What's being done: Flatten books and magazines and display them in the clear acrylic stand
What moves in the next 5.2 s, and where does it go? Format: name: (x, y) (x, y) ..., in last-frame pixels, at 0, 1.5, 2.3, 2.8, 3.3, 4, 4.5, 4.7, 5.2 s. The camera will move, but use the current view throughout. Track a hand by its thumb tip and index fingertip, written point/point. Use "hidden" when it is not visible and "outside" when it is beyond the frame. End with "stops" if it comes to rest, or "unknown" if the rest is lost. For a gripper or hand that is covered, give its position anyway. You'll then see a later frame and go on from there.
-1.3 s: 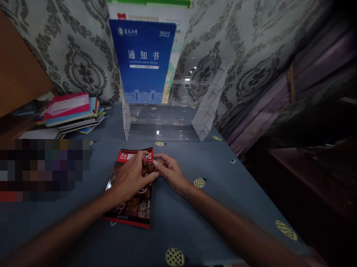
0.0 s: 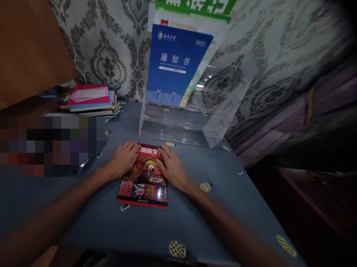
red folk culture book with mask cover: (146, 175) (145, 174) (149, 168) (148, 171) (148, 174) (139, 173) (140, 176) (141, 169) (143, 140)
left hand: (137, 153)/(141, 148) (137, 148)/(138, 141) (135, 139)/(141, 140) (141, 137)/(152, 144) (144, 133)/(152, 146) (142, 135)/(141, 135) (148, 143)/(135, 133) (139, 136)/(131, 130) (120, 104)/(127, 109)

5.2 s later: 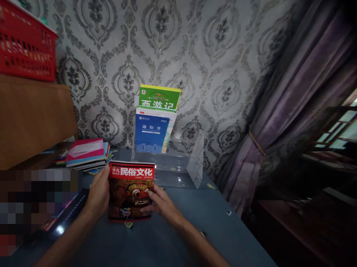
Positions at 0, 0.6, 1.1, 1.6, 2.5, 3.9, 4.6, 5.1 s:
red folk culture book with mask cover: (131, 191) (133, 183) (140, 145) (153, 139) (149, 148) stops
left hand: (114, 163)/(119, 163) (112, 159)/(119, 158) (127, 135)/(126, 133) (141, 131)/(140, 125) (134, 148)/(134, 146) (134, 149)/(133, 144) (135, 149)/(132, 141) (134, 149)/(132, 140)
right hand: (146, 190)/(140, 183) (145, 181)/(142, 179) (155, 148)/(151, 149) (166, 141)/(161, 138) (159, 153)/(160, 151) (160, 155)/(161, 152) stops

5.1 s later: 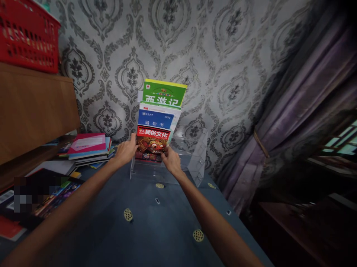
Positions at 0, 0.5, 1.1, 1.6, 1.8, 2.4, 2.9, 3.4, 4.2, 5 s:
dark blue military and sports book: (46, 200) (46, 200) (46, 200) (53, 197) (43, 197) (84, 215) (114, 244) (114, 243) (120, 219) (140, 207)
left hand: (136, 145)/(135, 136) (135, 148)/(134, 137) (134, 152)/(134, 141) (86, 177)/(88, 169) (55, 182)/(48, 174) (85, 197)/(80, 185) (113, 205)/(114, 197) outside/(123, 220) (120, 232)/(118, 230) (120, 175)/(128, 179)
right hand: (162, 153)/(163, 151) (162, 153)/(163, 149) (162, 157)/(162, 153) (162, 184)/(158, 179) (155, 196)/(151, 196) (136, 226)/(132, 216) outside/(115, 245) outside/(117, 244) (130, 251)/(126, 224) (150, 211)/(144, 215)

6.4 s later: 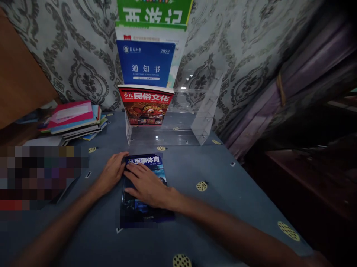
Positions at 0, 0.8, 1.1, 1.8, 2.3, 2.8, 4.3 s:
left hand: (124, 162)/(129, 154) (130, 165)/(132, 156) (141, 171)/(146, 159) (161, 223)/(177, 215) (153, 206)/(166, 197) (123, 158)/(129, 152) (122, 159)/(128, 153)
right hand: (123, 190)/(122, 173) (159, 156)/(153, 151) (162, 153)/(155, 148) (161, 152)/(154, 149) (160, 154)/(154, 151) (149, 166)/(142, 159) (125, 187)/(117, 178)

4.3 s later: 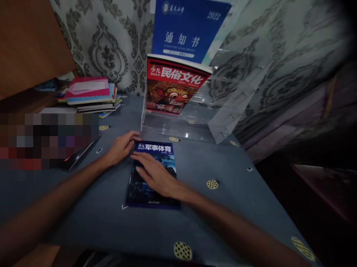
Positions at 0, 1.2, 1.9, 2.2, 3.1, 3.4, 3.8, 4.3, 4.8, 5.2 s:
dark blue military and sports book: (153, 172) (149, 175) (145, 163) (143, 156) stops
left hand: (135, 141)/(141, 137) (141, 150)/(142, 141) (137, 141)/(139, 135) (136, 136)/(138, 130) (156, 180)/(158, 158) (155, 188)/(159, 159) (156, 187)/(160, 158) (156, 187)/(159, 158) (155, 186)/(157, 153) (146, 152)/(149, 146)
right hand: (136, 169)/(128, 158) (157, 220)/(159, 186) (155, 199)/(154, 176) (152, 187)/(151, 168) (166, 163)/(161, 152) (162, 142)/(159, 135) (162, 159)/(155, 153) (170, 155)/(163, 149) (178, 152)/(170, 147) (172, 156)/(163, 151)

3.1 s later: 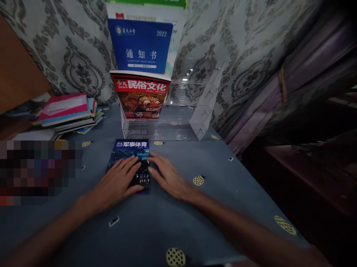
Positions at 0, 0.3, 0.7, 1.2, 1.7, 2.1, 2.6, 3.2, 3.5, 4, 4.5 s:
dark blue military and sports book: (129, 165) (128, 166) (128, 165) (127, 166) (127, 165) (127, 166) (127, 167) (129, 165) (128, 166) (130, 175) (126, 181)
left hand: (142, 188)/(143, 165) (142, 196)/(144, 166) (143, 196)/(144, 165) (143, 195)/(143, 166) (140, 195)/(141, 160) (127, 162)/(131, 156) (114, 150)/(107, 140) (115, 151)/(117, 144) (113, 150)/(115, 145) (118, 149)/(126, 154) (124, 158)/(124, 155)
right hand: (149, 169)/(144, 159) (145, 148)/(142, 142) (145, 165)/(139, 161) (152, 161)/(144, 156) (155, 157)/(149, 153) (152, 162)/(143, 158) (147, 169)/(140, 167) (147, 164)/(148, 152) (143, 168)/(138, 169) (145, 179)/(136, 174) (148, 172)/(137, 176)

